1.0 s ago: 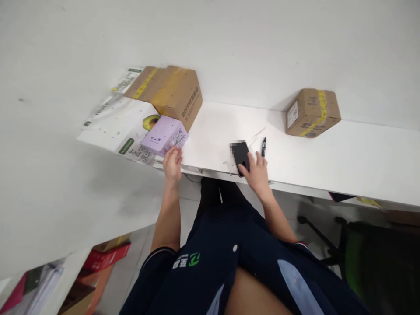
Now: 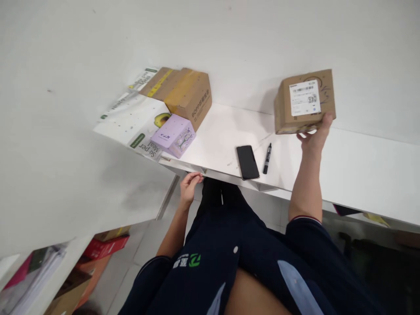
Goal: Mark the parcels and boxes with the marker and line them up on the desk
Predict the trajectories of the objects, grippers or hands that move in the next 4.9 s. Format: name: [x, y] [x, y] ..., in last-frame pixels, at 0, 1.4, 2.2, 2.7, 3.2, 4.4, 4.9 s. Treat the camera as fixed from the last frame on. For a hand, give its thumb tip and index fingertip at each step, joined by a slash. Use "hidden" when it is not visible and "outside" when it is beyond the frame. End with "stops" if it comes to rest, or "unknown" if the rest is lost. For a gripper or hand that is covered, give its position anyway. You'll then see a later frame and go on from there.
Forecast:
small cardboard parcel with yellow tape and white label: [304, 102] [206, 150] [208, 150] [208, 151] [211, 154] [215, 155] [219, 160]
left hand: [200, 175]/[200, 174] [188, 164]/[185, 150] unknown
right hand: [324, 115]/[313, 112] [244, 172]/[245, 172] [265, 197]/[264, 198] [259, 181]/[258, 182] [262, 163]/[259, 156] [234, 159]/[233, 150] [238, 175]/[242, 153]

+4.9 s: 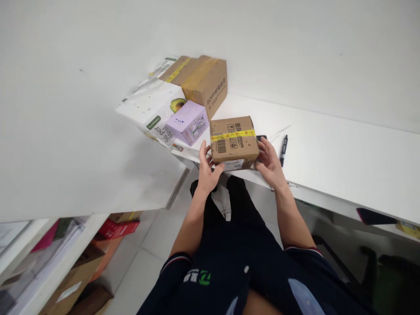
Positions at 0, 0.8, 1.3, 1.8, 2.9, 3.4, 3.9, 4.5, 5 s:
small cardboard parcel with yellow tape and white label: [234, 143] [235, 144] [232, 142] [231, 141] [230, 142] [230, 139] [227, 143] [225, 138] [225, 138]
black marker: [283, 151] [283, 151] [283, 151] [283, 151] [283, 151] [287, 147] [293, 142] [254, 131] [247, 135]
left hand: [223, 163]/[207, 142] [225, 160]/[218, 147] [227, 168]/[197, 152] [228, 164]/[222, 153] [231, 159]/[228, 152] [234, 155]/[226, 147] [230, 156]/[221, 145] [234, 154]/[230, 146] [233, 155]/[229, 146]
right hand: [252, 162]/[258, 139] [241, 162]/[243, 150] [250, 158]/[258, 150] [246, 160]/[242, 146] [251, 162]/[252, 157] [283, 152]/[288, 142] [283, 139]/[292, 131] [244, 128]/[245, 130] [240, 132]/[241, 137]

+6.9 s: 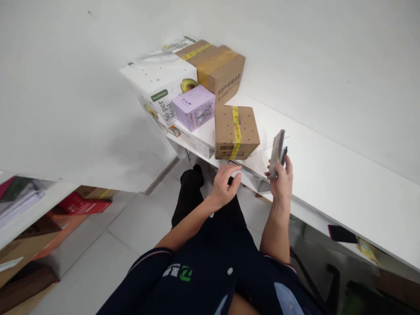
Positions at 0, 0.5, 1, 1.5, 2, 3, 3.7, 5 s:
small cardboard parcel with yellow tape and white label: [236, 132] [236, 132] [236, 132] [236, 132] [236, 132] [236, 132] [236, 132] [343, 124]
black smartphone: [277, 154] [233, 167] [235, 169] [236, 167] [235, 168] [259, 167] [261, 157] [263, 158]
left hand: [239, 175]/[242, 169] [221, 178]/[230, 171] [216, 174]/[229, 170] [219, 175]/[228, 172] unknown
right hand: [277, 163]/[286, 155] [238, 185]/[253, 168] [247, 174]/[250, 168] [243, 176]/[250, 168] [241, 175]/[248, 168] [235, 189]/[265, 167] [251, 162]/[264, 152] [326, 139]/[368, 138]

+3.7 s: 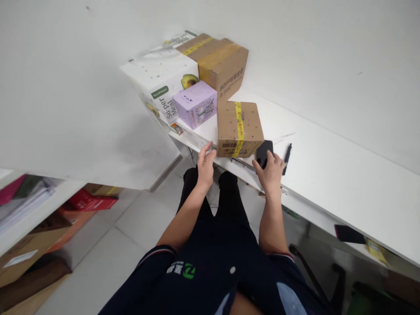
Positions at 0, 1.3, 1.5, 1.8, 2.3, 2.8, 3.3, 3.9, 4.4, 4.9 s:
small lavender box: [196, 104] [196, 104] [196, 104] [198, 103] [195, 104] [230, 138] [238, 145] [233, 145] [234, 144] [236, 141]
small cardboard parcel with yellow tape and white label: [239, 129] [353, 119] [363, 146] [368, 144] [365, 141] stops
left hand: [213, 148]/[212, 143] [201, 145]/[200, 140] [193, 128]/[178, 109] [197, 120]/[177, 99] [198, 117]/[182, 101] [217, 153]/[210, 133] [224, 157]/[215, 132] [215, 151]/[215, 142] [222, 159]/[215, 142] [231, 154]/[230, 143]
right hand: [254, 160]/[268, 149] [334, 135]/[381, 134] [342, 152]/[392, 155] [338, 149]/[395, 156] unknown

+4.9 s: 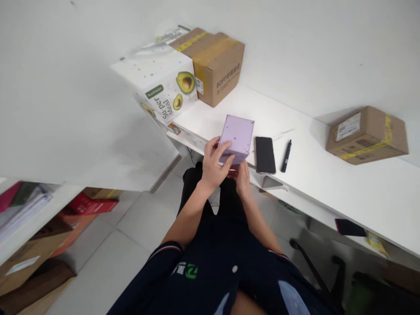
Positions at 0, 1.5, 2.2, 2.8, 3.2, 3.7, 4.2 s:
small lavender box: [236, 140] [242, 128] [235, 138] stops
black marker: [286, 156] [286, 156] [286, 156] [286, 156] [294, 154] [260, 133] [251, 134]
left hand: [231, 154]/[229, 142] [233, 151]/[224, 136] [219, 150]/[213, 141] [223, 147]/[215, 137] [224, 149]/[215, 138] [229, 145]/[217, 137] [228, 146]/[217, 137]
right hand: [243, 160]/[239, 154] [249, 148]/[269, 130] [252, 139]/[255, 136] [288, 152]/[300, 146] [296, 150]/[293, 144] [256, 128]/[253, 133] [249, 131]/[246, 139]

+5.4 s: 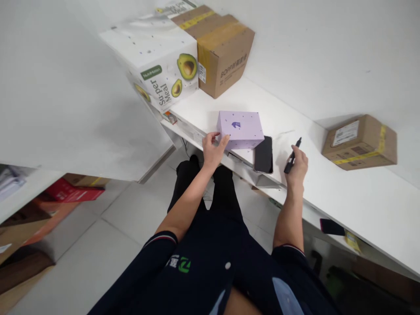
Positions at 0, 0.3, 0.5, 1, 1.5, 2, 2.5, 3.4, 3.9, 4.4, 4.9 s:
black smartphone: [264, 155] [264, 155] [264, 155] [263, 150] [264, 150] [233, 162] [233, 161] [234, 160] [233, 158] [255, 161] [267, 157]
black marker: [293, 156] [287, 161] [290, 156] [296, 170] stops
left hand: [228, 136]/[219, 134] [227, 133]/[220, 133] [223, 136]/[217, 137] [227, 155]/[226, 156] [240, 164]/[244, 160] [220, 161]/[226, 152] [218, 159]/[227, 152] [220, 157]/[227, 150] [219, 157]/[227, 151] [243, 166]/[252, 161] [225, 133]/[218, 130]
right hand: [291, 156]/[291, 146] [289, 163]/[285, 150] [279, 159]/[284, 147] [256, 161]/[274, 145] [258, 168]/[275, 154] [244, 170]/[246, 162] [243, 167]/[246, 162] [243, 166]/[247, 161] [240, 166]/[245, 158] [239, 179]/[262, 160] [257, 167]/[277, 157]

